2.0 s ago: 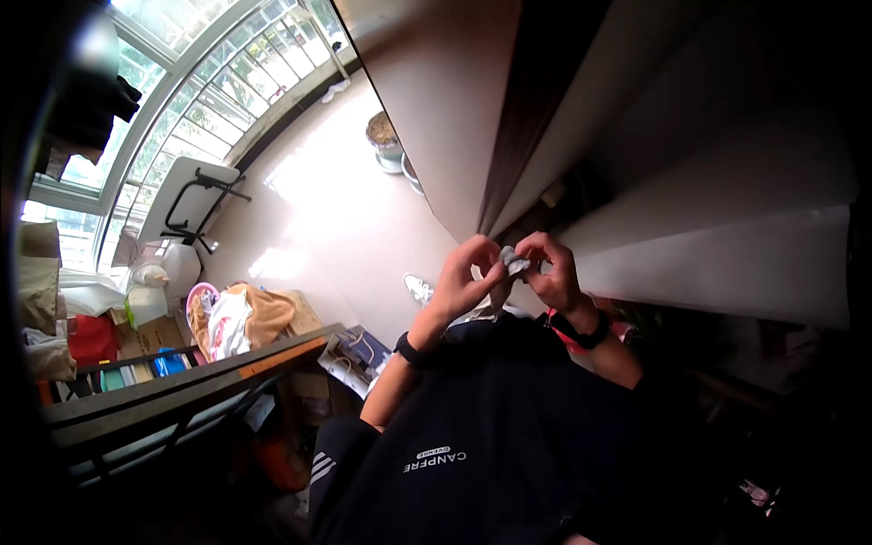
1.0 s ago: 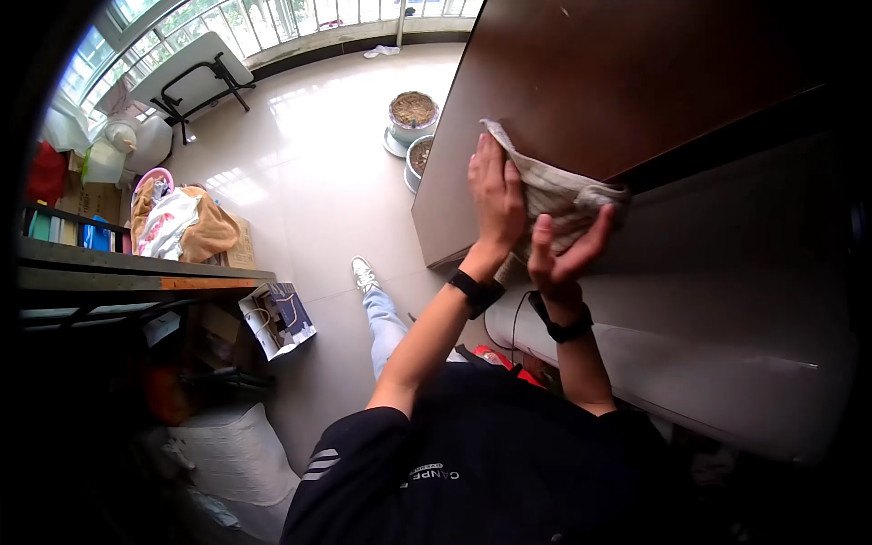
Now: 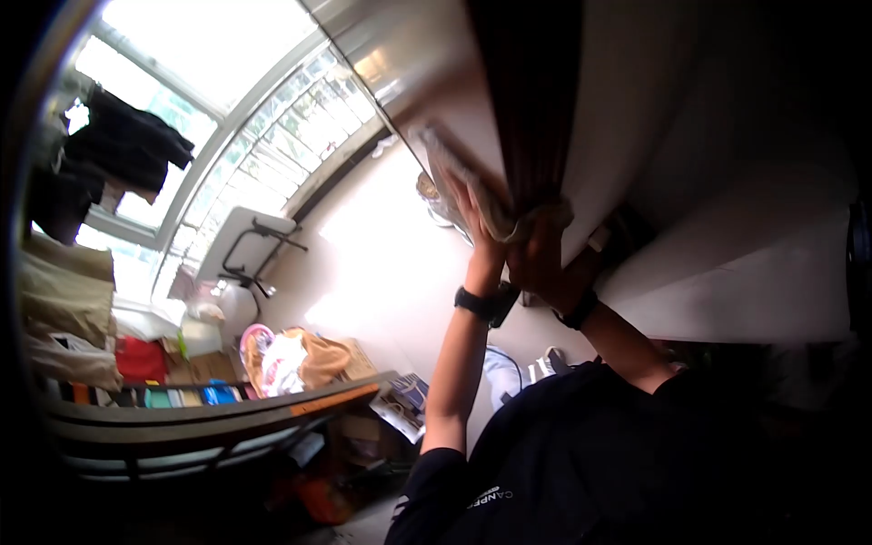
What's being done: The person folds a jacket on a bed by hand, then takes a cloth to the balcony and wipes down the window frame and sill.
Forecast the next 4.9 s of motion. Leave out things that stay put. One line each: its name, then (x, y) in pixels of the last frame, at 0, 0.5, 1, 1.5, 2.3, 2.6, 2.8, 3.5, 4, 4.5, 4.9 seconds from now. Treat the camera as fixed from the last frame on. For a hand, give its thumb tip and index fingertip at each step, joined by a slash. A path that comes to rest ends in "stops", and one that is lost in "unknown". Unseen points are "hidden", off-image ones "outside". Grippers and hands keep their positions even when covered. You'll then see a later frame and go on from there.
gray cleaning cloth: (496, 211) (498, 176) (489, 182) (532, 263) (404, 328) (353, 284) (339, 270) (284, 226) (273, 176) (275, 132) (253, 99)
left hand: (482, 129)/(432, 89) (493, 181)/(455, 137) (442, 226)/(421, 207) (516, 279)/(504, 258) (396, 352)/(397, 351) (344, 332)/(345, 331) (325, 324)/(324, 324) (303, 239)/(293, 226) (284, 196)/(280, 189) (278, 149)/(277, 140) (246, 126)/(244, 122)
right hand: (507, 247)/(522, 212) (492, 201)/(513, 112) (503, 202)/(520, 143) (528, 290)/(542, 255) (420, 317)/(408, 296) (367, 269)/(368, 263) (352, 240)/(355, 234) (283, 230)/(286, 222) (273, 162)/(279, 157) (272, 116)/(276, 111) (255, 83)/(259, 81)

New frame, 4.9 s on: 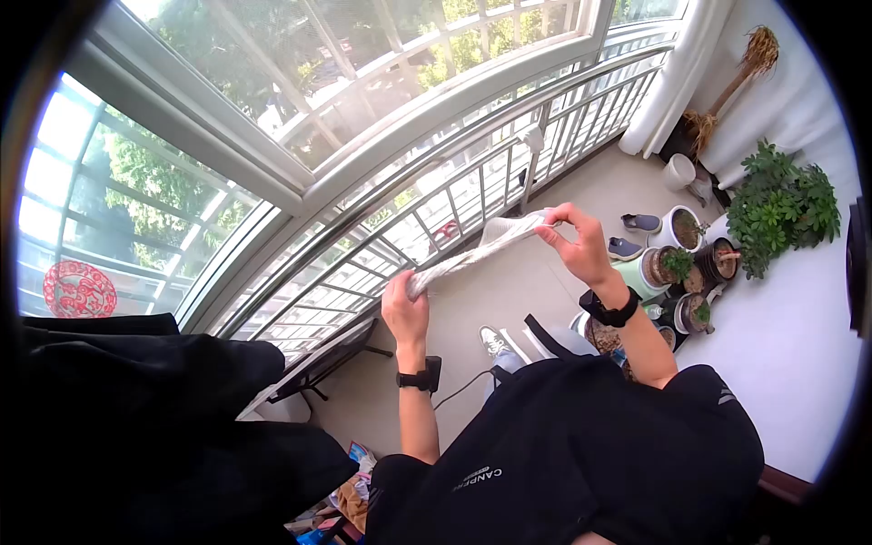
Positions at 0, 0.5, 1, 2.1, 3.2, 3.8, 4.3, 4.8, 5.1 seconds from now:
gray cleaning cloth: (484, 245) (439, 201) (434, 142) (378, 193) (540, 103) (559, 99) (576, 87) (612, 67) (628, 58)
left hand: (421, 288)/(414, 275) (365, 255)/(362, 242) (404, 159)/(385, 166) (352, 221)/(340, 201) (545, 107)/(528, 93) (557, 96)/(546, 84) (576, 90)/(567, 75) (612, 71)/(607, 55) (629, 63)/(624, 48)
right hand: (541, 231)/(550, 226) (504, 160)/(507, 159) (466, 133)/(465, 116) (385, 203)/(376, 178) (546, 106)/(537, 87) (562, 91)/(555, 80) (579, 84)/(575, 72) (611, 66)/(610, 55) (628, 58)/(627, 49)

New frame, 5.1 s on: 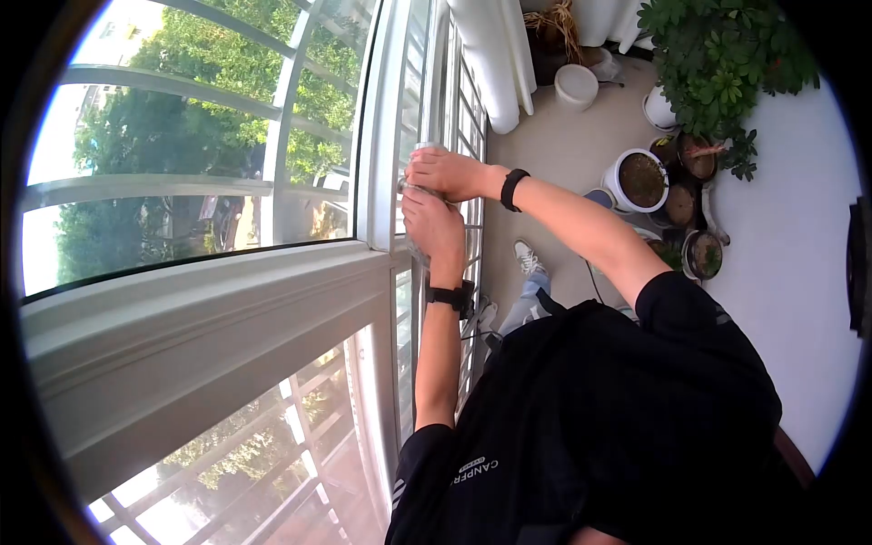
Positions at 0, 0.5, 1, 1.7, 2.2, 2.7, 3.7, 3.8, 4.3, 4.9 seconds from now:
gray cleaning cloth: (431, 195) (430, 69) outside outside (438, 77) (433, 76) (428, 279) (435, 306) (431, 347) (428, 437)
left hand: (440, 203)/(409, 189) (441, 74)/(422, 65) outside (454, 13)/(427, 3) (456, 97)/(429, 95) (443, 96)/(422, 91) (439, 296)/(407, 299) (434, 318)/(405, 323) (432, 354)/(404, 365) (430, 439)/(405, 444)
right hand: (430, 188)/(413, 181) (434, 67)/(419, 58) outside outside (451, 56)/(433, 54) (447, 62)/(427, 61) (449, 266)/(413, 280) (445, 292)/(411, 305) (433, 348)/(409, 352) (432, 441)/(405, 438)

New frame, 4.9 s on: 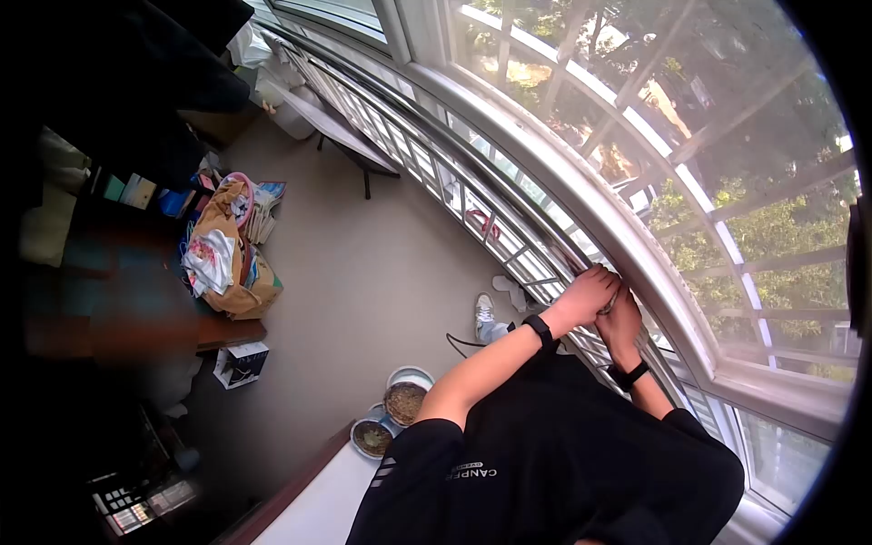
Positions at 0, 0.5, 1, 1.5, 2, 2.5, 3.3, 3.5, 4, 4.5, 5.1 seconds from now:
gray cleaning cloth: (605, 308) (520, 214) (452, 143) (419, 117) (411, 127) (346, 275) (226, 370) (208, 377) (171, 389) (172, 400) (169, 429)
left hand: (601, 305)/(617, 282) (516, 209)/(529, 185) (420, 126)/(438, 108) (390, 103)/(403, 83) (384, 152)/(389, 134) (327, 264)/(329, 258) (238, 390)/(236, 387) (219, 397)/(215, 392) (175, 406)/(178, 408) (178, 415)/(180, 416) (179, 447)/(178, 445)
right hand: (596, 304)/(616, 281) (515, 211)/(529, 192) (426, 130)/(436, 116) (393, 103)/(401, 90) (401, 151)/(394, 128) (366, 272)/(364, 266) (211, 351)/(214, 349) (198, 359)/(201, 358) (164, 373)/(167, 369) (165, 387)/(167, 385) (160, 414)/(161, 414)

